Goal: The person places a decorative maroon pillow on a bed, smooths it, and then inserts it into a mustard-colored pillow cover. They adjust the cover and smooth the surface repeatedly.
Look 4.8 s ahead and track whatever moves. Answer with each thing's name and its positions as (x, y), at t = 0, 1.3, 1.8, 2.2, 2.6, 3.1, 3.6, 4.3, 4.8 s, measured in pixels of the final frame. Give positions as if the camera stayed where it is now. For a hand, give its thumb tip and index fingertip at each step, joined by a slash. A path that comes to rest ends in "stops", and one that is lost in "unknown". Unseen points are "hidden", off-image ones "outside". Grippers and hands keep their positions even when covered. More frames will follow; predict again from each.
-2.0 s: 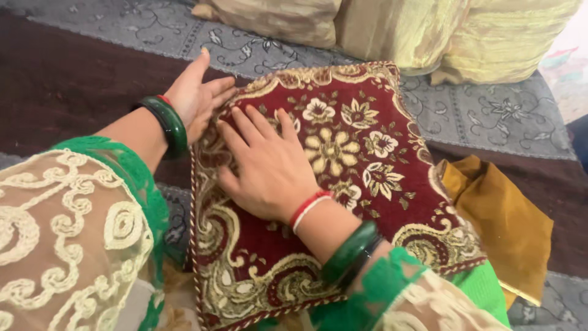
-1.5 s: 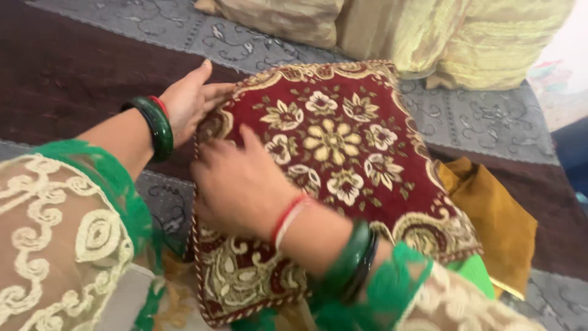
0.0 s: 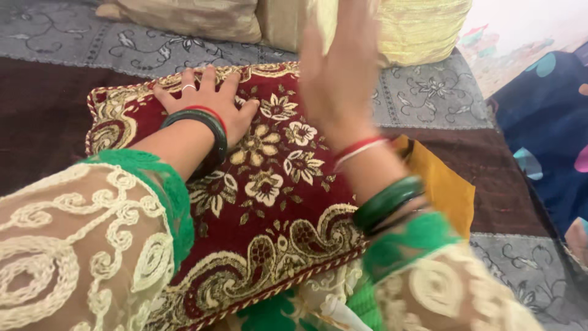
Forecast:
maroon embroidered pillow: (243, 188) (254, 168) outside (236, 168) (239, 164) (228, 165) (232, 160) (237, 163) (253, 163)
left hand: (252, 104)/(231, 71) (150, 98)/(151, 110) outside (178, 8)/(182, 29) (223, 54)/(206, 50) (223, 75)/(206, 51) (223, 77)/(207, 50) (225, 70)/(209, 45) (226, 69)/(211, 46)
right hand: (301, 43)/(328, 9) (317, 109)/(331, 133) outside (342, 78)/(340, 81) (255, 106)/(270, 66) (242, 73)/(259, 24) (243, 69)/(247, 37) (259, 62)/(261, 49) outside

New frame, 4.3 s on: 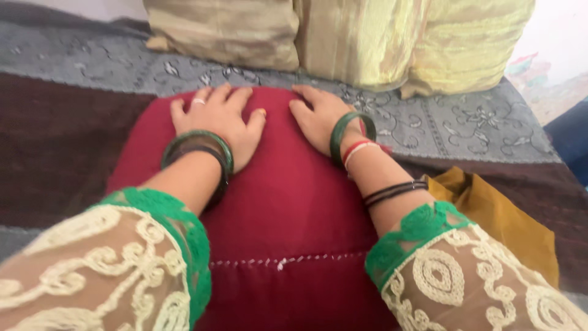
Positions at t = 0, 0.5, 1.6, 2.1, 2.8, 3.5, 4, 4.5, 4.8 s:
maroon embroidered pillow: (266, 207) (283, 209) (256, 226) (270, 216) (279, 196) (268, 207) (251, 198) (260, 204) (272, 209)
left hand: (261, 114)/(245, 87) (261, 113)/(247, 89) (198, 114)/(192, 91) (264, 145)/(253, 102) (296, 144)/(295, 106) (267, 94)/(245, 46) (246, 106)/(231, 79) (245, 104)/(232, 79) (243, 111)/(230, 85)
right hand: (295, 104)/(297, 89) (336, 38)/(356, 5) (225, 162)/(234, 88) (313, 172)/(330, 132) (391, 74)/(406, 55) (318, 163)/(335, 124) (311, 69)/(334, 37) (261, 83)/(273, 44) (290, 36)/(297, 18)

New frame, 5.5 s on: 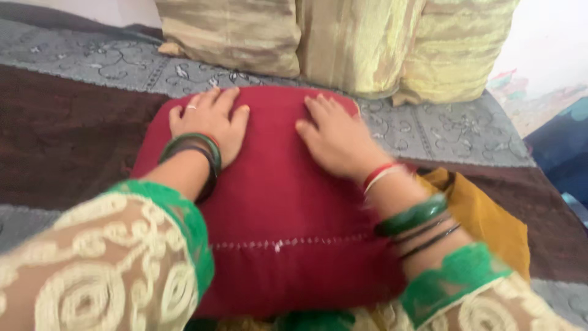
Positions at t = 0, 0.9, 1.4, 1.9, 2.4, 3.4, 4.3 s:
maroon embroidered pillow: (271, 198) (272, 203) (294, 196) (252, 182) (270, 190) (267, 196) (276, 199)
left hand: (246, 106)/(233, 84) (161, 121)/(179, 127) (152, 155)/(185, 156) (200, 88)/(189, 86) (248, 139)/(229, 102) (288, 125)/(269, 93) (286, 121)/(267, 91)
right hand: (299, 124)/(309, 97) (194, 171)/(208, 111) (111, 232)/(94, 155) unknown

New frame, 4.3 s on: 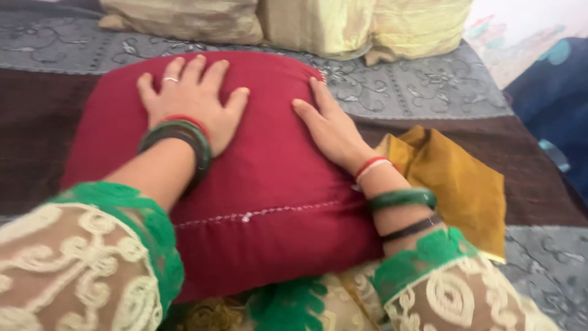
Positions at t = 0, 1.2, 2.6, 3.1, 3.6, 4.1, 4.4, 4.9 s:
maroon embroidered pillow: (234, 175) (265, 167) (238, 258) stops
mustard and gold pillow cover: (450, 184) (450, 183) outside (247, 9) (220, 31) (276, 84) (277, 52) (242, 42)
left hand: (243, 90)/(220, 58) (342, 167)/(332, 120) outside outside outside outside outside outside
right hand: (298, 101)/(313, 76) (411, 176)/(421, 163) (333, 5)/outside outside (324, 35)/(303, 8) outside outside (315, 6)/outside

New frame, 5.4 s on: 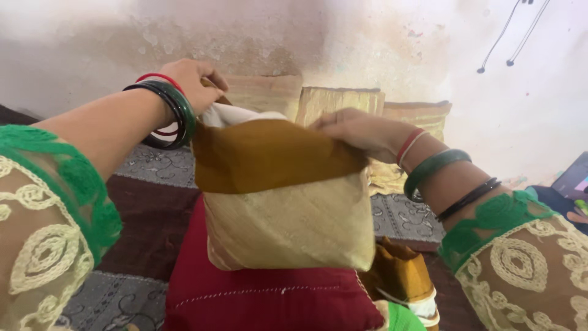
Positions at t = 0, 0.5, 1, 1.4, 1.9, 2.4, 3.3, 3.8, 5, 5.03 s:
maroon embroidered pillow: (266, 287) (266, 287) (266, 287) (266, 287) (266, 287) (266, 287) (266, 287) (251, 224) (254, 232) (254, 232)
mustard and gold pillow cover: (285, 188) (292, 148) (249, 253) (253, 268) (247, 263) (254, 183) (264, 145) (253, 174) stops
left hand: (217, 92)/(222, 91) (209, 87)/(215, 73) (215, 212)/(213, 205) (246, 240)/(246, 221) (264, 191)/(269, 187) (198, 125)/(203, 115) (192, 147)/(184, 143) (202, 156)/(206, 154) (224, 181)/(217, 181) (227, 180)/(220, 179)
right hand: (318, 138)/(309, 140) (331, 91)/(333, 96) (296, 219)/(299, 217) (284, 252)/(294, 246) (278, 196)/(279, 179) (320, 135)/(281, 117) (322, 158)/(328, 132) (234, 215)/(239, 204) (239, 186)/(255, 194) (239, 187)/(255, 194)

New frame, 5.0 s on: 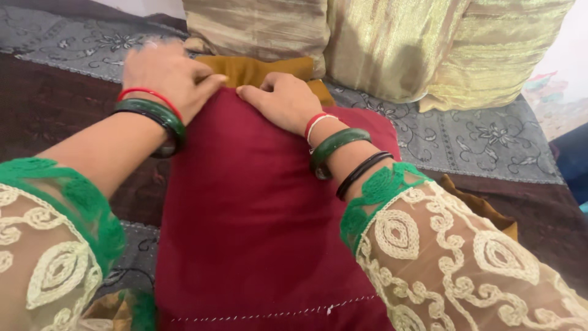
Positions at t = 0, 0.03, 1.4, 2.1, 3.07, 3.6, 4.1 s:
maroon embroidered pillow: (271, 211) (271, 212) (265, 216) (288, 216) (309, 233) (307, 217) (283, 237)
mustard and gold pillow cover: (262, 72) (262, 72) (262, 75) (274, 94) (336, 80) (202, 89) (324, 80)
left hand: (220, 80)/(210, 79) (223, 78)/(214, 76) (245, 84)/(240, 86) (212, 94)/(192, 100) (326, 87)/(301, 92) (311, 50)/(302, 40) (277, 56)/(285, 55)
right hand: (242, 90)/(263, 101) (241, 91)/(264, 100) (237, 100)/(269, 84) (350, 109)/(348, 100) (355, 88)/(388, 68) (346, 98)/(336, 75) (259, 76)/(262, 84)

